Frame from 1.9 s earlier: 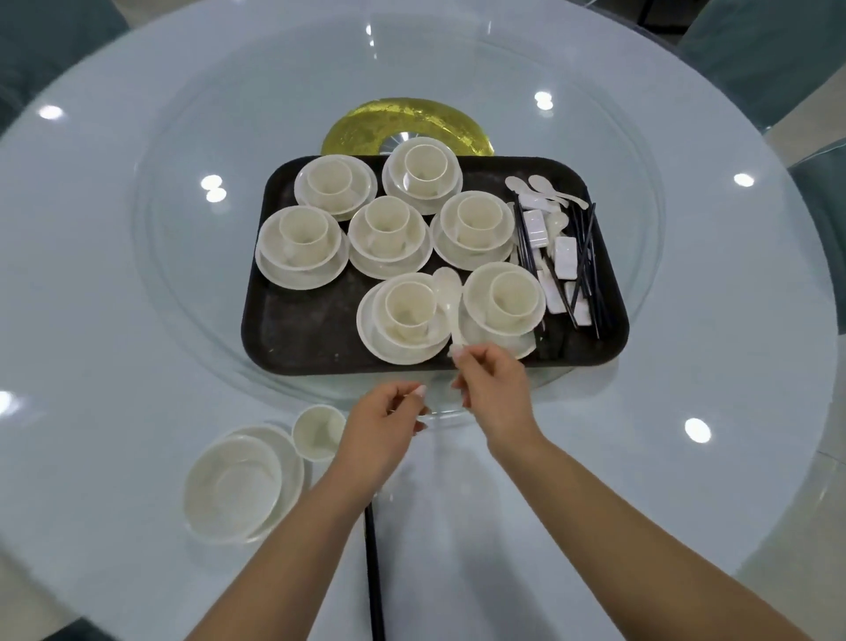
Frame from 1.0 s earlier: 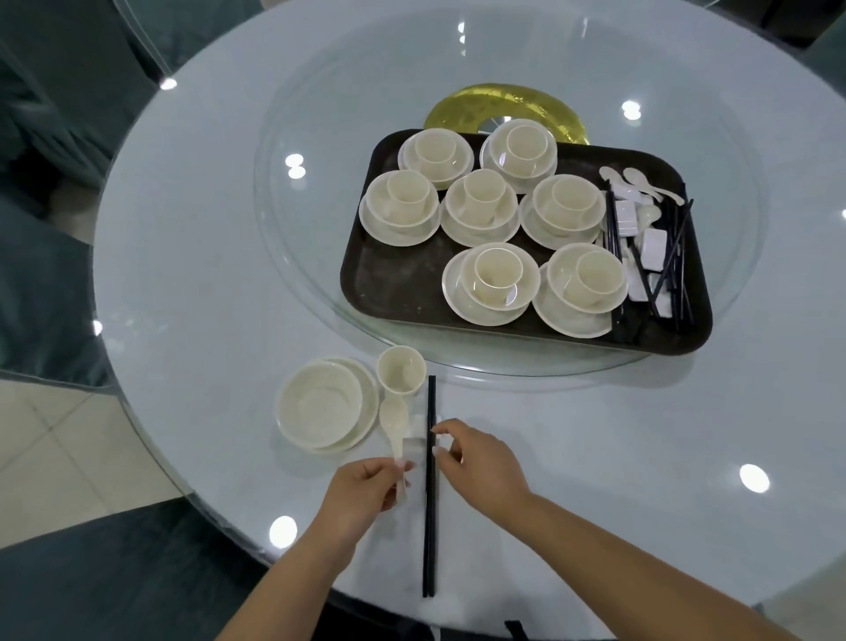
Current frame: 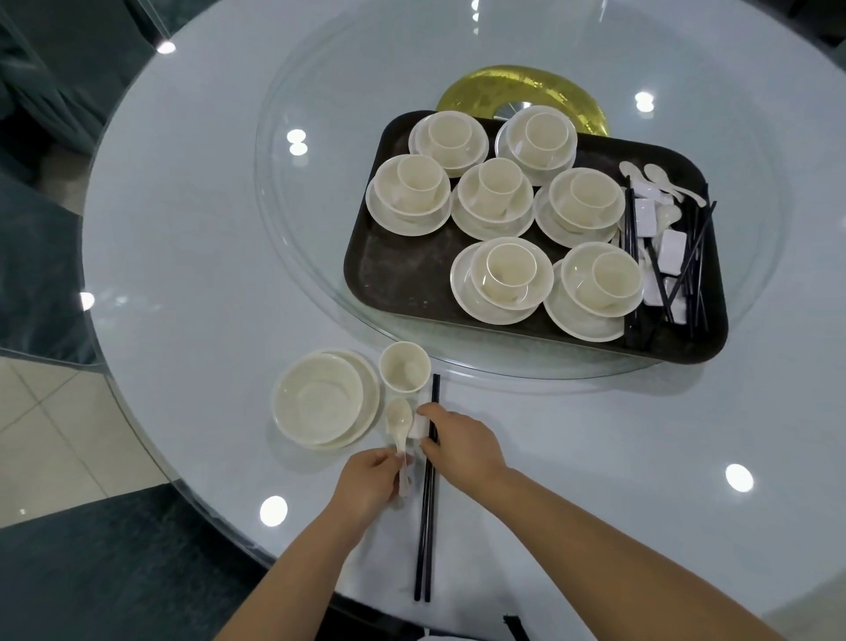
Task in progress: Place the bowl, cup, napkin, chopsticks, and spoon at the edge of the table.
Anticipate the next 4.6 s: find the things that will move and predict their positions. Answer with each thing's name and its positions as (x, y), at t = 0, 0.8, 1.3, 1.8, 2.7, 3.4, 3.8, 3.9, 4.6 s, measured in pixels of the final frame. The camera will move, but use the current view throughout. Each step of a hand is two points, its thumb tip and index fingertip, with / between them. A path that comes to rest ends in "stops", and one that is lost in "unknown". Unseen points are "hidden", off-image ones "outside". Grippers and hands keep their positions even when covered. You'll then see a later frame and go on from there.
white soup spoon: (400, 432) (388, 419) (388, 419) (388, 419) (388, 419) (390, 425) (386, 424) (386, 424) (389, 431)
pair of black chopsticks: (430, 488) (430, 488) (430, 488) (430, 488) (430, 488) (419, 492) (410, 491) (410, 492) (413, 485)
left hand: (397, 451)/(412, 466) (354, 443)/(359, 459) (288, 446)/(263, 426) (295, 428)/(283, 402) (339, 455)/(347, 442) (388, 427)/(388, 405) (383, 431)/(386, 436) (382, 433)/(382, 436) (356, 448)/(351, 432)
right hand: (424, 432)/(418, 403) (383, 442)/(377, 424) (353, 433)/(354, 398) (364, 422)/(366, 396) (445, 425)/(447, 425) (424, 425)/(425, 415) (410, 428)/(419, 420) (416, 415)/(428, 410) (404, 364)/(407, 356)

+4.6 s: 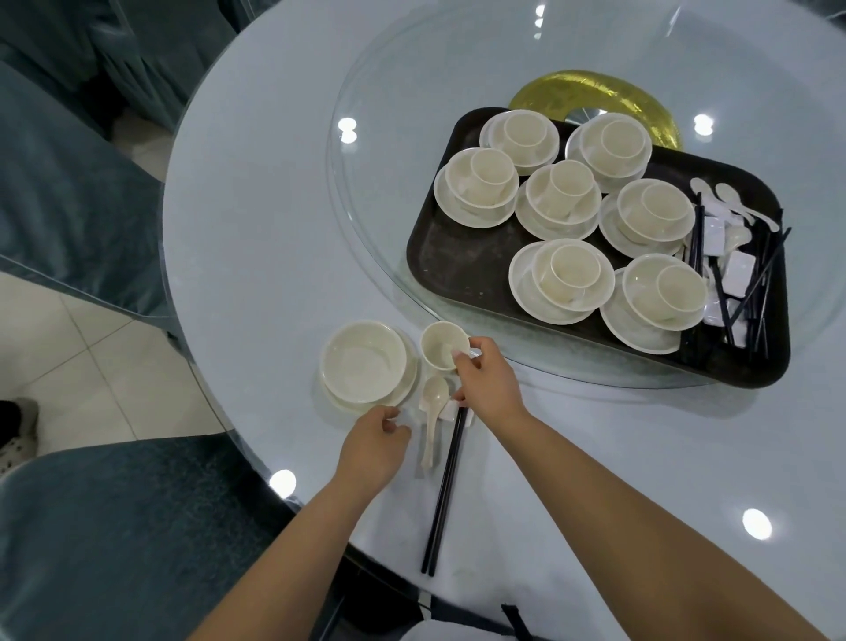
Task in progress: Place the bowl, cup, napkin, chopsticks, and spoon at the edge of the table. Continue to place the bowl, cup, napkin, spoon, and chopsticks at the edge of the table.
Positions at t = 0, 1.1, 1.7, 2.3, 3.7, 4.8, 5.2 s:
left hand: (402, 424)/(397, 408) (587, 461)/(593, 463) (823, 625)/(814, 611) outside outside outside outside
right hand: (458, 349)/(460, 342) (683, 498)/(671, 495) outside outside outside outside outside/(824, 297)

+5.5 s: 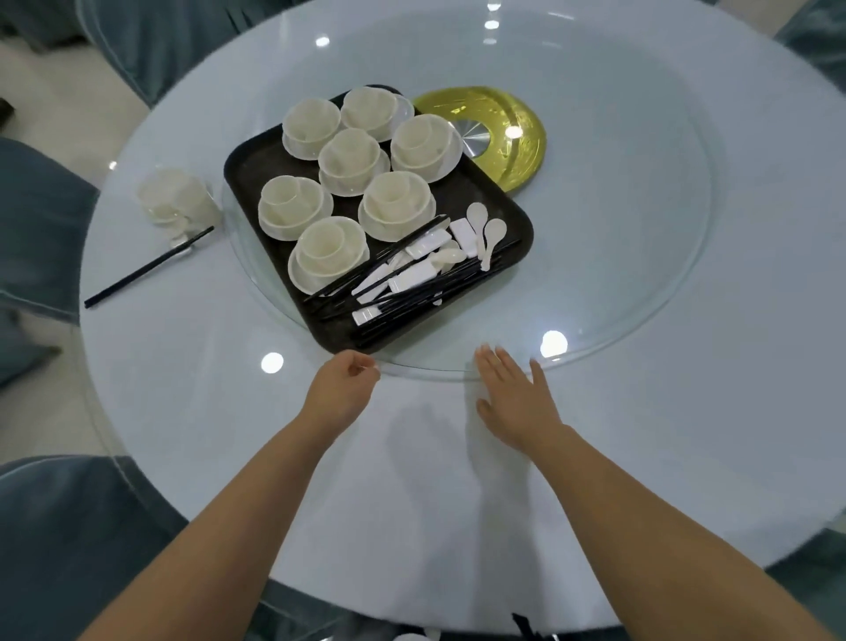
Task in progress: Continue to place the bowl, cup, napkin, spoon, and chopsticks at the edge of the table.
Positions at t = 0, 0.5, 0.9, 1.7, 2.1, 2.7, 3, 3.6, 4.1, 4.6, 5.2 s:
round glass turntable: (469, 182) (469, 182) (460, 184) (446, 186) stops
dark brown serving tray: (377, 214) (377, 214) (420, 244) (479, 246) (482, 245) (476, 238) stops
small white plate: (295, 214) (295, 214) (295, 214) (295, 214) (453, 301) (429, 335) (382, 377) (305, 410) (291, 395) (293, 398) (290, 391)
white bowl: (292, 204) (292, 204) (292, 204) (292, 204) (464, 287) (440, 321) (383, 363) (297, 396) (278, 382) (268, 374) (268, 374)
white cup: (283, 197) (283, 197) (283, 197) (283, 197) (460, 284) (437, 315) (384, 359) (298, 390) (277, 376) (267, 376) (333, 373)
left hand: (374, 365)/(375, 362) (385, 360)/(386, 360) (375, 343)/(374, 340) (405, 310)/(388, 299) (416, 313)/(427, 318) (386, 346)/(385, 336) (329, 392)/(329, 382) (245, 426)/(246, 408) (231, 395)/(238, 374) (240, 398)/(241, 378) (230, 401)/(230, 389)
right hand: (481, 393)/(482, 346) (537, 357)/(564, 334) (541, 367)/(549, 334) (596, 336)/(639, 328) (595, 336)/(638, 325) (484, 314)/(481, 314) (414, 363)/(412, 349) (326, 414)/(331, 385) (296, 394)/(309, 360) (263, 398)/(270, 347) (316, 395)/(344, 351)

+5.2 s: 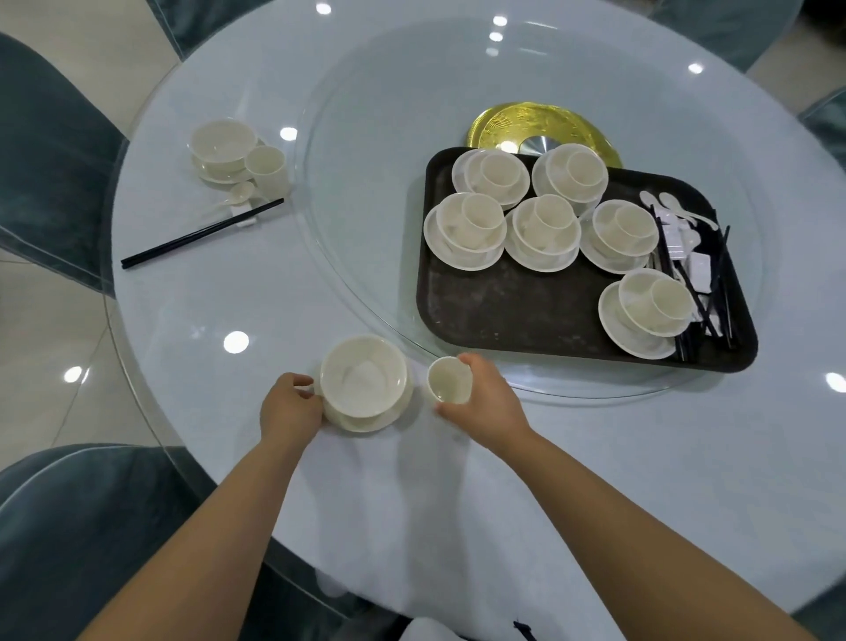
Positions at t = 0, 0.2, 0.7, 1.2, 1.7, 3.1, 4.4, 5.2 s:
white chopstick rest: (683, 275) (683, 275) (683, 275) (683, 275) (683, 275) (652, 314) (558, 371) (450, 444)
left hand: (312, 398)/(310, 384) (310, 394)/(310, 376) (353, 348)/(363, 320) (540, 342)/(535, 321) (568, 362)/(548, 338) (523, 364)/(520, 334) (559, 328)/(563, 369) (435, 453)/(437, 443)
right hand: (429, 404)/(454, 359) (420, 398)/(445, 350) (484, 391)/(509, 342) (651, 384)/(666, 370) (691, 389)/(701, 359) (651, 330)/(669, 341) (605, 401)/(598, 384) (473, 448)/(470, 448)

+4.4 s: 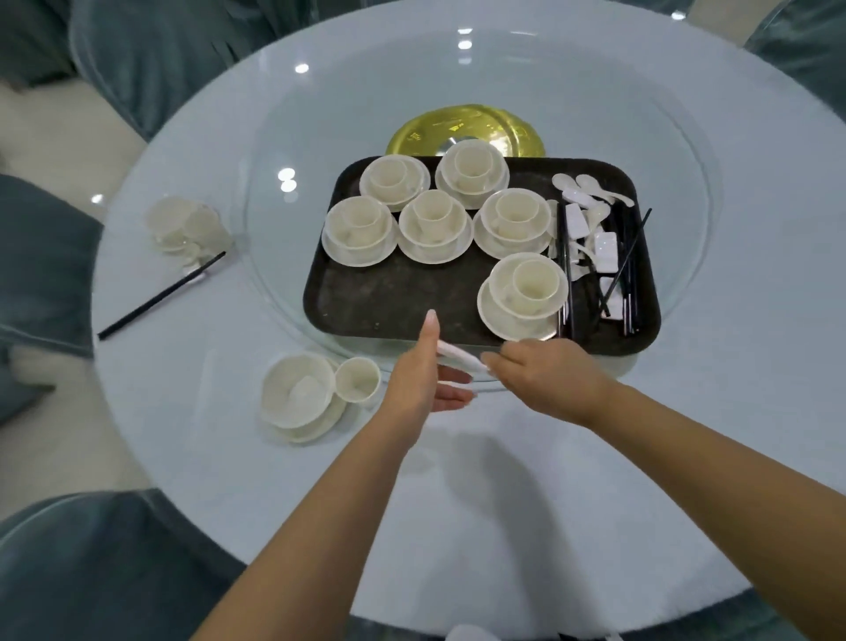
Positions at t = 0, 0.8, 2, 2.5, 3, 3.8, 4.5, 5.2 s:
white chopstick rest: (461, 357) (377, 444) (371, 423) stops
white soup spoon: hidden (587, 251) (587, 251) (587, 251) (587, 251) (593, 252) (578, 245) (521, 312)
left hand: (434, 316)/(459, 354) (363, 454)/(369, 445) (278, 438)/(288, 447) (299, 474)/(311, 479) (422, 435)/(434, 444) (512, 351)/(522, 355) (495, 364)/(504, 368) (500, 360)/(512, 376)
right hand: (513, 378)/(499, 362) (404, 445)/(403, 445) (396, 417)/(397, 422) (407, 423)/(407, 419) (522, 378)/(518, 377) (594, 261)/(598, 251) (588, 256)/(601, 267) (542, 330)/(542, 346)

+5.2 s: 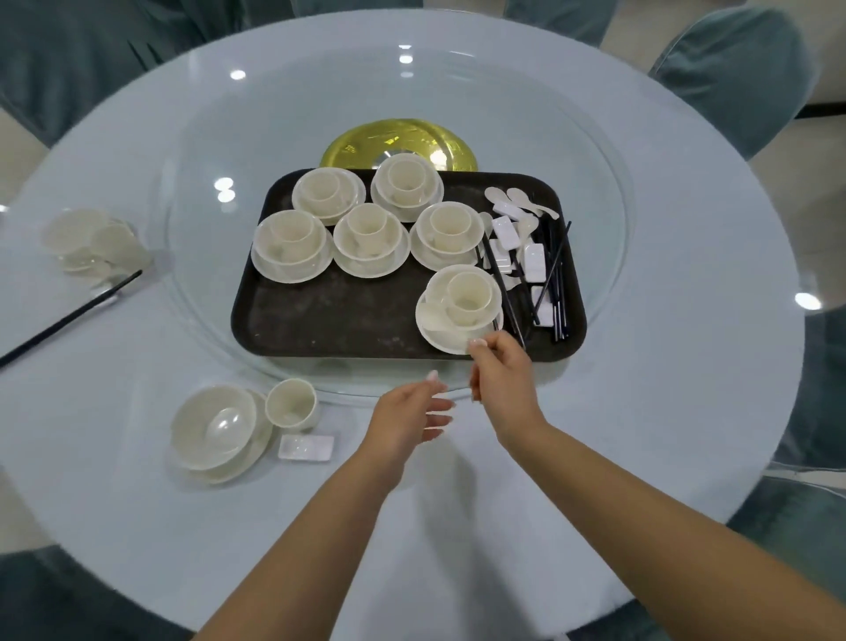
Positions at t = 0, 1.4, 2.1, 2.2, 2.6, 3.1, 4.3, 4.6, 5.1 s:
white chopstick rest: (305, 448) (310, 461) stops
white soup spoon: (452, 325) (284, 477) (288, 473) stops
pair of black chopsticks: (547, 282) (547, 282) (547, 282) (547, 282) (547, 282) (547, 282) (536, 288) (533, 289) (528, 287)
left hand: (434, 374)/(447, 389) (281, 500)/(292, 508) (278, 504)/(291, 506) (278, 503)/(292, 506) (254, 494)/(260, 492) (344, 423)/(351, 430) (435, 394)/(444, 403) (430, 399)/(439, 409) (423, 412)/(432, 422)
right hand: (473, 342)/(473, 358) (320, 466)/(320, 450) (321, 475)/(318, 450) (321, 475)/(317, 451) (339, 458)/(336, 434) (420, 384)/(424, 393) (519, 328)/(526, 341) (511, 334)/(519, 347) (516, 327)/(528, 346)

